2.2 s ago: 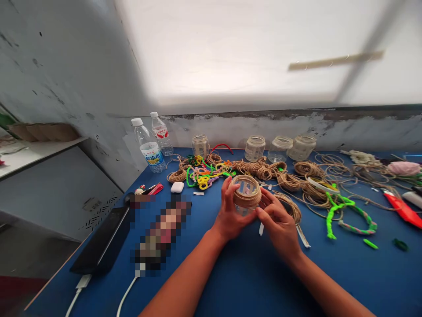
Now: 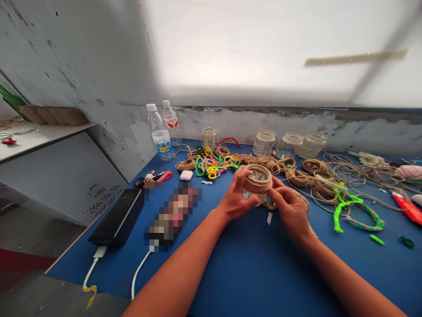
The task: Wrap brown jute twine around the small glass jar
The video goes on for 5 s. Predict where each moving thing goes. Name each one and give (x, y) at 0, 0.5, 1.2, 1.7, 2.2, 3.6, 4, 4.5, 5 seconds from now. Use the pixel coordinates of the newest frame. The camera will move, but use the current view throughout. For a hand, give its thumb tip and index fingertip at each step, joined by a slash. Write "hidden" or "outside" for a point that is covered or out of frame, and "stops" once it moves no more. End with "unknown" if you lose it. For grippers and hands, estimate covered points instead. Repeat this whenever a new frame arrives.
right hand: (270, 190)/(270, 197) (269, 190)/(269, 196) (265, 197)/(263, 201) (262, 198)/(260, 201) (265, 195)/(261, 196) (265, 194)/(263, 194) stops

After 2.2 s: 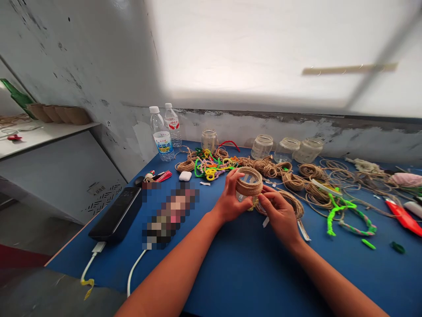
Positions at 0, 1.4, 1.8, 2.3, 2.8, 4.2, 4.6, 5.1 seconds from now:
left hand: (250, 200)/(245, 177) (251, 201)/(246, 179) (253, 202)/(246, 180) (252, 200)/(245, 178) (249, 199)/(247, 174) (239, 189)/(245, 171) (246, 197)/(248, 173) (244, 195)/(246, 175)

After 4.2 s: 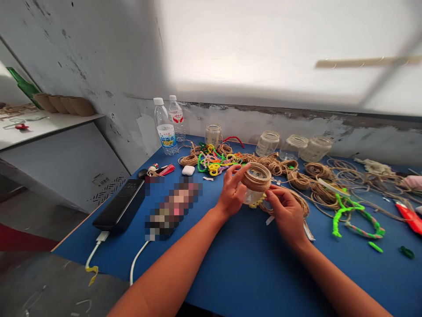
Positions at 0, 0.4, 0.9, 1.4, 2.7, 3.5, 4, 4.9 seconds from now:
left hand: (242, 185)/(250, 167) (250, 193)/(253, 169) (248, 191)/(251, 171) (247, 189)/(248, 166) (250, 193)/(249, 172) (251, 194)/(250, 173) (254, 196)/(252, 175) (255, 194)/(253, 175)
right hand: (268, 192)/(267, 194) (265, 193)/(264, 195) (265, 192)/(263, 194) (263, 194)/(261, 194) (260, 196)/(260, 199) (262, 192)/(261, 193) stops

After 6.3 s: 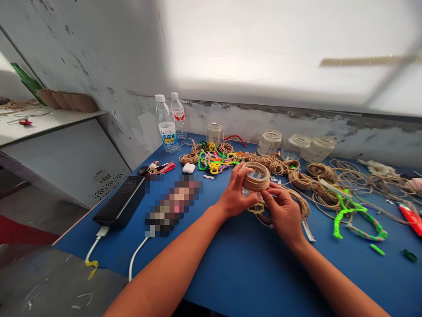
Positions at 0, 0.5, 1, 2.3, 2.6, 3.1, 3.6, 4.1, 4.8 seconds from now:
left hand: (259, 196)/(253, 172) (259, 197)/(251, 170) (259, 197)/(251, 171) (259, 196)/(252, 170) (258, 197)/(252, 170) (257, 197)/(253, 170) (260, 198)/(252, 169) (259, 197)/(248, 166) (259, 197)/(246, 166)
right hand: (263, 192)/(262, 193) (263, 194)/(262, 192) (263, 193)/(262, 192) (260, 194)/(262, 204) (261, 194)/(263, 203) (261, 193)/(261, 200) (261, 194)/(261, 198) (262, 193)/(262, 194) (262, 194)/(262, 194)

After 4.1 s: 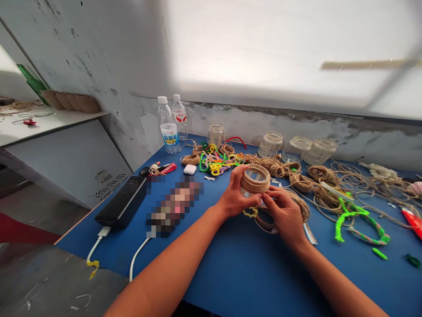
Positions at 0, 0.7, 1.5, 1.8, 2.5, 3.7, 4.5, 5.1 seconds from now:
left hand: (260, 199)/(249, 167) (260, 199)/(247, 168) (261, 200)/(249, 167) (260, 198)/(256, 173) (259, 197)/(259, 181) stops

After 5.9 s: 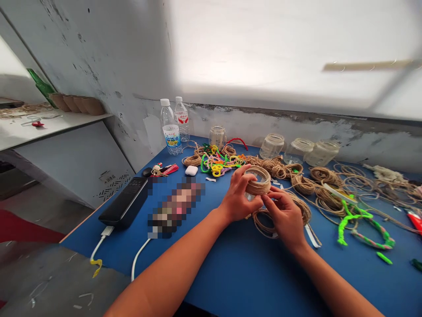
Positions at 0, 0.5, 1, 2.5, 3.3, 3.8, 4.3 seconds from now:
left hand: (259, 198)/(256, 183) (253, 194)/(250, 181) (252, 194)/(250, 180) (256, 194)/(249, 168) (254, 195)/(250, 172) stops

